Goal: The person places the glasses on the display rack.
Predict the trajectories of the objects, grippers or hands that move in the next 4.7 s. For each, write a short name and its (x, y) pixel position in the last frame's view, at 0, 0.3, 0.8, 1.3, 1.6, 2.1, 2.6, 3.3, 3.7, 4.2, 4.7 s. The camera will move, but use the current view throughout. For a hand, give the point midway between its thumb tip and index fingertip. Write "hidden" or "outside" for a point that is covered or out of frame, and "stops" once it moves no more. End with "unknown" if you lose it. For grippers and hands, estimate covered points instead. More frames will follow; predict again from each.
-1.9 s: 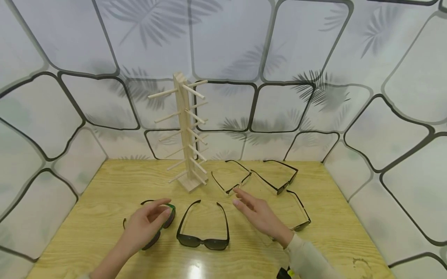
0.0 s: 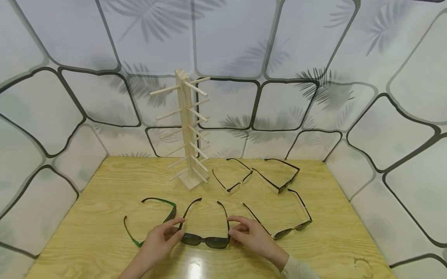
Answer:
black thick-framed sunglasses: (204, 239) (204, 240) (209, 230) (211, 220) (211, 212) (210, 204) (208, 194) (204, 184) (204, 180) (205, 175) (206, 172)
left hand: (185, 226) (185, 226) (188, 221) (189, 214) (189, 206) (188, 200) (185, 192) (182, 183) (183, 179) (184, 175) (186, 173)
right hand: (227, 224) (227, 223) (231, 211) (233, 199) (233, 191) (231, 184) (227, 175) (222, 165) (222, 162) (221, 158) (220, 155)

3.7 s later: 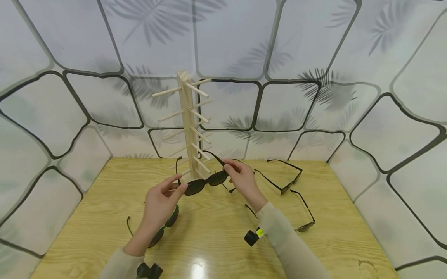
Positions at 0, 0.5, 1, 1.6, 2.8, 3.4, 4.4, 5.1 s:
black thick-framed sunglasses: (206, 181) (207, 176) (208, 173) (208, 171) stops
left hand: (186, 180) (186, 176) (188, 174) (188, 173) (187, 171) (184, 173) (144, 217) (129, 229)
right hand: (224, 163) (223, 159) (222, 156) (220, 154) (219, 153) (221, 154) (202, 191) (182, 202)

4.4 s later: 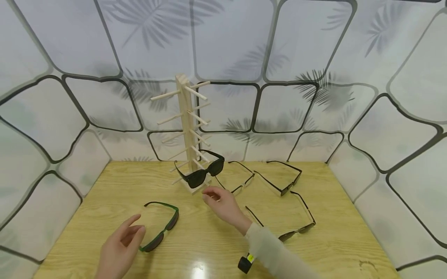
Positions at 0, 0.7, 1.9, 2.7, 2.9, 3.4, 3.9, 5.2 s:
green-framed sunglasses: (164, 230) (164, 230) (164, 231) (164, 229) (164, 228) (163, 224) (166, 216) (192, 192)
left hand: (144, 220) (129, 233) (142, 239) (139, 237) (137, 235) (133, 229) (136, 217) (162, 191)
right hand: (202, 194) (182, 205) (174, 210) (174, 207) (174, 206) (174, 199) (179, 191) (205, 171)

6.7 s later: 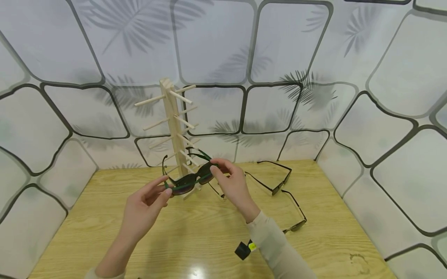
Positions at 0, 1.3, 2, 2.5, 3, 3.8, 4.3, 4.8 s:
green-framed sunglasses: (196, 181) (196, 173) (196, 167) (198, 165) (197, 165) stops
left hand: (171, 183) (175, 175) (175, 170) (176, 170) (176, 169) stops
right hand: (211, 164) (211, 157) (208, 152) (209, 150) stops

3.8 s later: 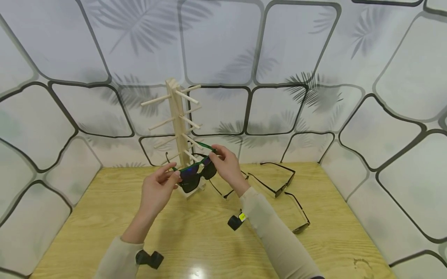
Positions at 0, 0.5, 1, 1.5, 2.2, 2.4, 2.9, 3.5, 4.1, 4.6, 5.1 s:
left hand: (179, 167) (178, 167) (177, 167) (174, 184) (203, 198) (208, 198) (218, 195) (223, 195) stops
right hand: (210, 149) (210, 149) (213, 149) (226, 155) (245, 167) (248, 170) (248, 172) (245, 175) (245, 176) (245, 179) (251, 180)

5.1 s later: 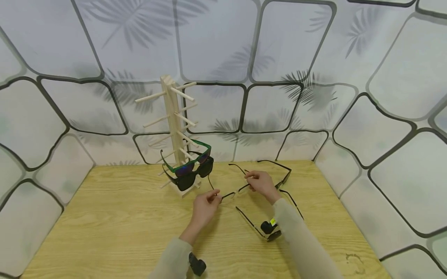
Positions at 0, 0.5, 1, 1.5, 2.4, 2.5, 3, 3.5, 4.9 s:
thin-framed clear eyeglasses: (236, 192) (243, 189) (248, 181) (250, 173) (238, 163) (234, 163) (222, 161) (211, 159) (199, 147)
left hand: (220, 193) (226, 188) (230, 179) (232, 172) (216, 165) (213, 165) (199, 164) (188, 162) (172, 149)
right hand: (247, 178) (255, 175) (262, 167) (264, 158) (251, 147) (248, 146) (235, 143) (224, 142) (212, 133)

